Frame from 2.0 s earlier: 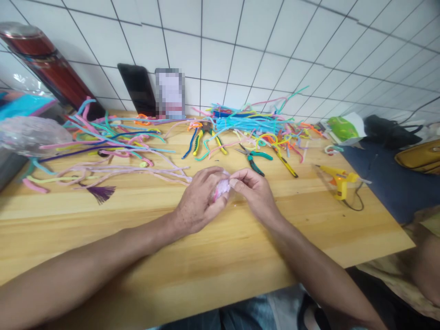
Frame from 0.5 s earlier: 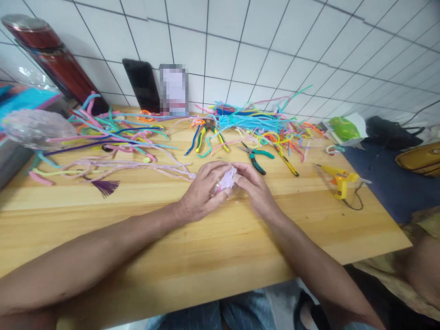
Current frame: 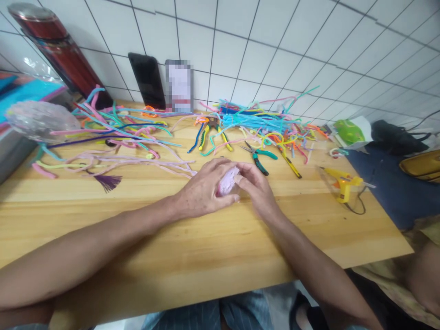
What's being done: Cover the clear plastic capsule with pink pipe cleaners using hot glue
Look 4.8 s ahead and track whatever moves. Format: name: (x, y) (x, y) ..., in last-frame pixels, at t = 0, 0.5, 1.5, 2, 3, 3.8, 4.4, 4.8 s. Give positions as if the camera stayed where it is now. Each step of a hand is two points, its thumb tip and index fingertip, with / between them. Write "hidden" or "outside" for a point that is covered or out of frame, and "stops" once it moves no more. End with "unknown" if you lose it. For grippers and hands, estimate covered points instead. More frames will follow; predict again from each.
yellow hot glue gun: (344, 181) (344, 181) (344, 181) (344, 181) hidden (280, 177) (271, 185) (270, 185)
left hand: (236, 196)/(240, 167) (234, 191)/(244, 168) (231, 192)/(238, 172) stops

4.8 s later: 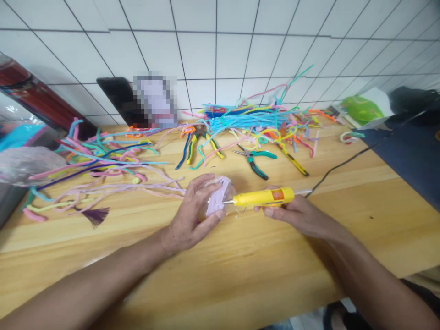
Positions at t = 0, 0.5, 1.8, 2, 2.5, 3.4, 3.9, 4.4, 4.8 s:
right hand: (259, 212)/(255, 212) (259, 211)/(261, 216) (260, 211)/(258, 213) (260, 209)/(259, 212) (260, 209)/(260, 211) (259, 210)/(263, 211) (259, 210)/(267, 212) stops

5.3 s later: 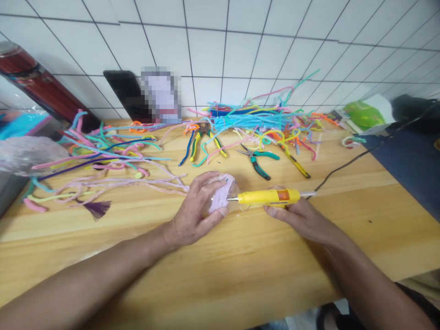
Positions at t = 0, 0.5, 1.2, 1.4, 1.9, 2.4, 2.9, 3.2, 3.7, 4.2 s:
yellow hot glue gun: (269, 198) (269, 198) (272, 207) stops

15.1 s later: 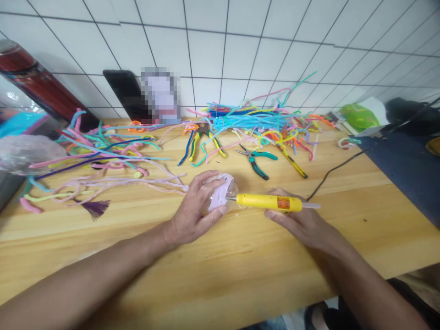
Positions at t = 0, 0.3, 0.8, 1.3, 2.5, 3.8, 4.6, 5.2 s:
yellow hot glue gun: (269, 202) (269, 201) (269, 201) (269, 202) (359, 177) stops
yellow utility knife: (296, 165) (296, 165) (296, 165) (296, 165) (296, 165) (248, 208) (246, 205) (245, 204)

